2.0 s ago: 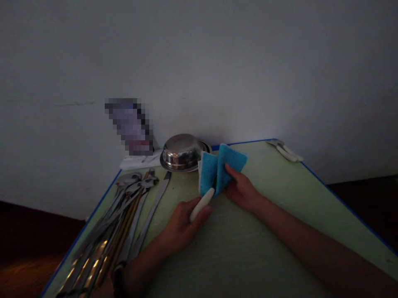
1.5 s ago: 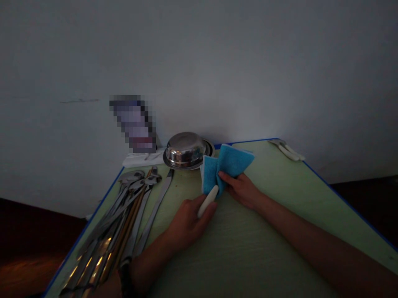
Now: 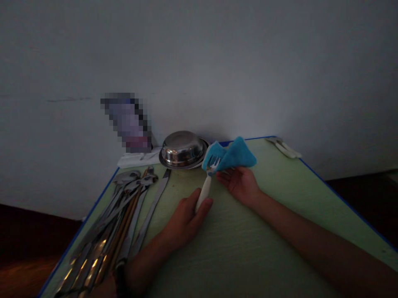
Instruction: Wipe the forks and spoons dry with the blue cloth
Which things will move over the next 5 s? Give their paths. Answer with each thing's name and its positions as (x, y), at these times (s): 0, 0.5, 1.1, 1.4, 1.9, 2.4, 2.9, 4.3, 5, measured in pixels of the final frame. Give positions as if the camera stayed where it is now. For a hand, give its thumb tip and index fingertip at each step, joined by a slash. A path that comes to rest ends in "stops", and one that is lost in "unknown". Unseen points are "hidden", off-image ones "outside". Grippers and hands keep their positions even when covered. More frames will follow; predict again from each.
white-handled fork: (206, 185) (208, 185) (208, 187) (204, 182) (209, 186) (213, 187) (211, 187) (211, 194) (222, 183)
blue cloth: (229, 156) (224, 159) (222, 155) (217, 157) (220, 167) (223, 166) hidden (214, 170) (225, 161)
left hand: (211, 199)/(209, 207) (213, 202)/(209, 210) (210, 205)/(206, 214) (208, 199)/(206, 209) (213, 202)/(212, 209) (214, 206)/(211, 215) (214, 204)/(213, 211) (215, 205)/(212, 214) (213, 210)/(213, 220)
right hand: (230, 164)/(226, 162) (231, 163)/(232, 167) (229, 170)/(227, 162) (238, 159)/(224, 160) (232, 161)/(224, 159) (230, 155)/(216, 152) unknown

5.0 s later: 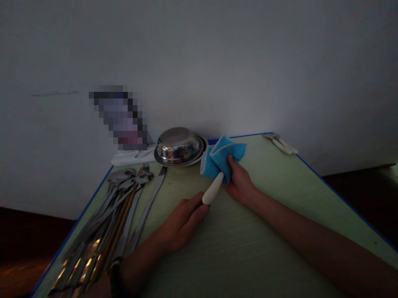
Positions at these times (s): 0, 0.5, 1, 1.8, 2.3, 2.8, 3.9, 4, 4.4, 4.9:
blue cloth: (221, 158) (219, 159) (221, 159) (225, 154) (226, 154) (230, 152) stops
left hand: (208, 207)/(208, 217) (208, 209)/(204, 220) (213, 214)/(200, 212) (214, 215)/(207, 213) (209, 204)/(204, 204) (208, 199)/(205, 199) (208, 200)/(205, 197) (208, 200)/(206, 198) (208, 200)/(206, 199) (206, 197)/(206, 198)
right hand: (228, 155)/(222, 155) (226, 156)/(219, 156) (227, 155)/(220, 155) (231, 154)/(223, 157) (232, 154)/(225, 156) (233, 153)/(229, 152) stops

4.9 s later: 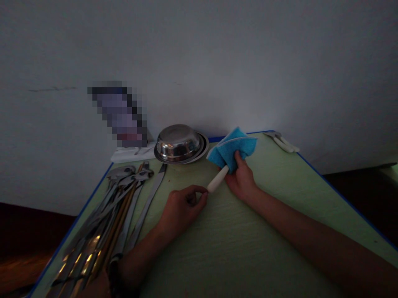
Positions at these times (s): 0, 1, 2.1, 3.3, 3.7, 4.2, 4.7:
white-handled fork: (223, 173) (221, 172) (208, 183) (207, 187) (206, 190) (197, 182) (201, 185)
blue cloth: (231, 150) (230, 148) hidden (215, 159) (218, 162) (217, 161) (214, 162)
left hand: (206, 194)/(206, 195) (204, 194)/(205, 196) (204, 199)/(201, 203) (209, 201)/(202, 209) (209, 204)/(205, 214) (199, 194)/(196, 206) (205, 200)/(202, 209)

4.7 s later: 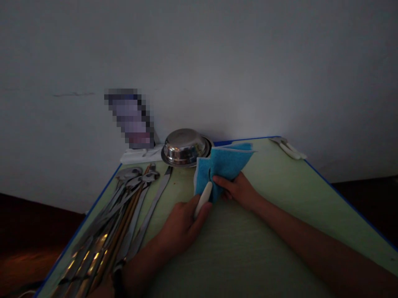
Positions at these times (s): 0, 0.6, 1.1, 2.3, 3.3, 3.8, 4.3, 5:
white-handled fork: (207, 190) (210, 198) (208, 196) (208, 192) (209, 192) (211, 193) (207, 190) (208, 191)
left hand: (211, 205)/(207, 214) (213, 213)/(208, 222) (212, 210)/(208, 221) (210, 208)/(205, 220) stops
right hand: (214, 178)/(222, 185) (219, 171)/(221, 183) (215, 177)/(221, 184) (217, 177)/(217, 179) (222, 174)/(221, 174) (222, 177)/(220, 175) (226, 172)/(225, 169) (225, 172)/(224, 169)

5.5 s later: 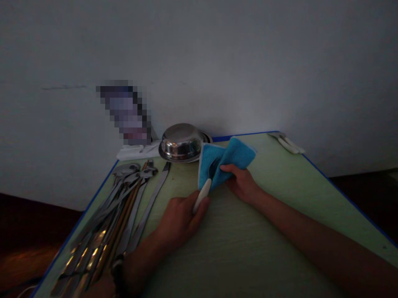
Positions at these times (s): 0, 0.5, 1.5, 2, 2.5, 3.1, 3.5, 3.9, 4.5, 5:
white-handled fork: (206, 186) (207, 191) (200, 182) (202, 183) (205, 185) (211, 192) (209, 189) (211, 193) (202, 193) (232, 191)
blue cloth: (225, 161) (222, 164) (229, 163) (233, 162) (238, 157) (229, 162) (223, 165) (216, 175) (212, 175) (222, 165)
left hand: (208, 201)/(204, 210) (210, 208)/(202, 219) (204, 196)/(201, 207) (204, 199)/(202, 210) (206, 202)/(202, 215) (212, 206)/(205, 220) (209, 204)/(206, 217) (212, 208)/(207, 217) (204, 197)/(202, 201) (212, 216)/(221, 202)
right hand: (220, 166)/(221, 164) (215, 171)/(215, 173) unknown

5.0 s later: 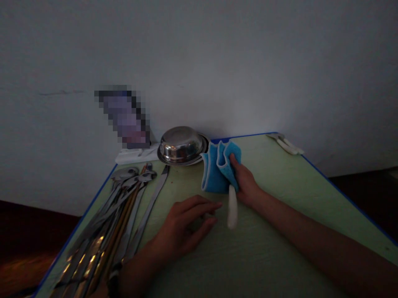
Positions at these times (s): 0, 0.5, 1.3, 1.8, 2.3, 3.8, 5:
white-handled fork: (232, 194) (226, 194) (228, 193) (224, 190) (226, 190) (221, 179) (221, 179)
blue cloth: (221, 167) (218, 166) (220, 164) (222, 164) (224, 162) (226, 157) (227, 157)
left hand: (211, 220)/(221, 205) (217, 222)/(224, 213) (219, 228)/(210, 226) (209, 207)/(207, 212) (216, 223)/(208, 220) (208, 203)/(205, 202) (206, 205)/(205, 203)
right hand: (231, 154)/(221, 159) (227, 156)/(219, 161) (230, 155)/(224, 157) (234, 154)/(226, 155) stops

